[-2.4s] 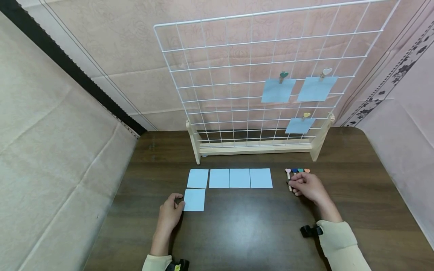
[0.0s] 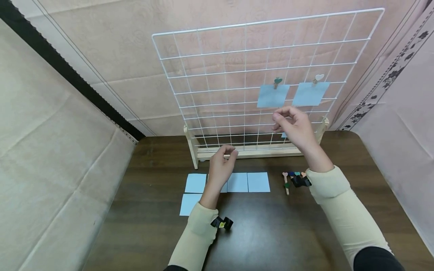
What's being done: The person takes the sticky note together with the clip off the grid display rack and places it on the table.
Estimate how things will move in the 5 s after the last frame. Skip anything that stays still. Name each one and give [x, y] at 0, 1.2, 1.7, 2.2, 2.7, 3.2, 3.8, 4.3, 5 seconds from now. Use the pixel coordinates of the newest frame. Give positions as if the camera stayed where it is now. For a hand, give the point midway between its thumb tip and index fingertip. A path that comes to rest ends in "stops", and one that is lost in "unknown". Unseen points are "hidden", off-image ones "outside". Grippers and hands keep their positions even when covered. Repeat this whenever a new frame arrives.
light blue sticky note: [273, 96] [273, 96] [273, 96] [273, 96] [271, 98] [271, 98] [266, 102] [260, 107] [253, 114]
teal heart clip: [277, 83] [277, 83] [277, 83] [276, 82] [275, 83] [276, 82] [279, 82] [279, 85] [281, 91]
left hand: [235, 150] [246, 117] [251, 105] [257, 102] [260, 102] [259, 102] [252, 106] [246, 111] [239, 119]
right hand: [272, 115] [284, 81] [277, 76] [274, 77] [272, 79] [273, 79] [278, 78] [278, 80] [280, 87]

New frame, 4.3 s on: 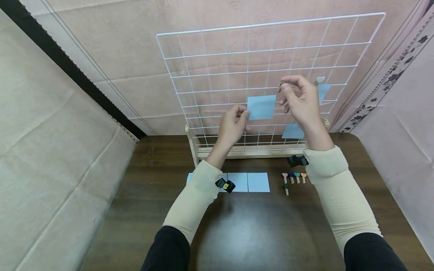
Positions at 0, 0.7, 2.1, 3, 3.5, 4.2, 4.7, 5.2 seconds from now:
light blue sticky note: [261, 108] [254, 114] [239, 142] [240, 152] [237, 159] [236, 169] [235, 175] [232, 182]
teal heart clip: [281, 87] [282, 92] [290, 126] [291, 141] [292, 149] [294, 160] [295, 168] [296, 172]
left hand: [247, 112] [241, 119] [228, 145] [228, 155] [226, 163] [225, 170] [224, 177] [222, 183]
right hand: [280, 82] [281, 88] [287, 122] [290, 138] [291, 147] [293, 156] [295, 163] [297, 169]

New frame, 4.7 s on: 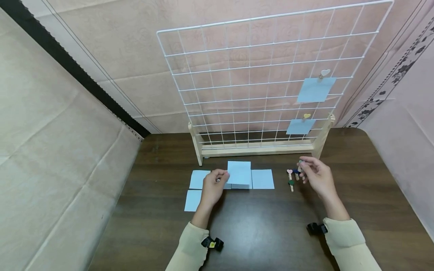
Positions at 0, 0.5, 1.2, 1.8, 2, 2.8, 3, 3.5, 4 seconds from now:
light blue sticky note: [239, 172] [236, 178] [231, 188] [226, 193] [223, 196] [220, 199] [220, 199] [222, 201] [223, 203]
teal heart clip: [300, 165] [301, 169] [301, 177] [298, 183] [298, 184] [298, 186] stops
left hand: [227, 174] [225, 180] [222, 189] [215, 195] [213, 197] [210, 198] [210, 199] stops
right hand: [300, 160] [302, 165] [301, 174] [296, 181] stops

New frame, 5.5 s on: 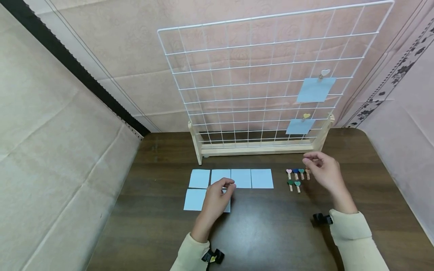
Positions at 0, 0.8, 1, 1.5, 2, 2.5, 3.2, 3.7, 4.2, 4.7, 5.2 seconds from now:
light blue sticky note: [300, 126] [300, 126] [300, 126] [300, 126] [300, 126] [300, 126] [300, 129] [300, 130] [303, 133] [295, 138] [282, 148]
yellow heart clip: [307, 117] [307, 117] [307, 117] [307, 117] [307, 117] [305, 116] [305, 118] [305, 119] [310, 120] [313, 126] [315, 136]
left hand: [234, 185] [256, 165] [259, 162] [270, 149] [279, 139] [286, 132] [293, 134] [296, 137] [292, 140] [282, 146] [271, 156]
right hand: [303, 157] [302, 139] [304, 133] [310, 121] [309, 114] [308, 113] [304, 114] [304, 116] [310, 114] [314, 120] [313, 131]

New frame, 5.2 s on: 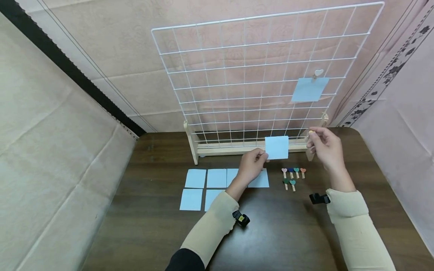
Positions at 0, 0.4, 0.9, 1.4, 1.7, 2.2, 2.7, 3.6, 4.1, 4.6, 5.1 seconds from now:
light blue sticky note: [277, 148] [269, 149] [262, 156] [261, 159] [259, 161] [250, 176] [242, 190] [239, 198] stops
yellow heart clip: [310, 135] [308, 141] [305, 150] [306, 154] [305, 156] [300, 175] [300, 183] stops
left hand: [267, 156] [257, 154] [251, 161] [251, 165] [249, 167] [239, 182] [231, 196] [229, 201] stops
right hand: [308, 130] [307, 136] [304, 145] [305, 149] [305, 151] [299, 170] [298, 180] stops

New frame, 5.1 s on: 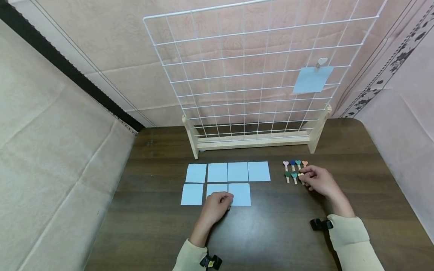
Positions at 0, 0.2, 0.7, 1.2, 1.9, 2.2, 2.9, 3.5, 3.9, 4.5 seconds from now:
left hand: [232, 197] [232, 198] [241, 188] [254, 166] [264, 138] [268, 128] [279, 115] [286, 101] [289, 94] [295, 90]
right hand: [298, 175] [299, 174] [301, 171] [303, 156] [307, 124] [306, 113] [309, 90] [320, 73] [326, 60] [319, 59]

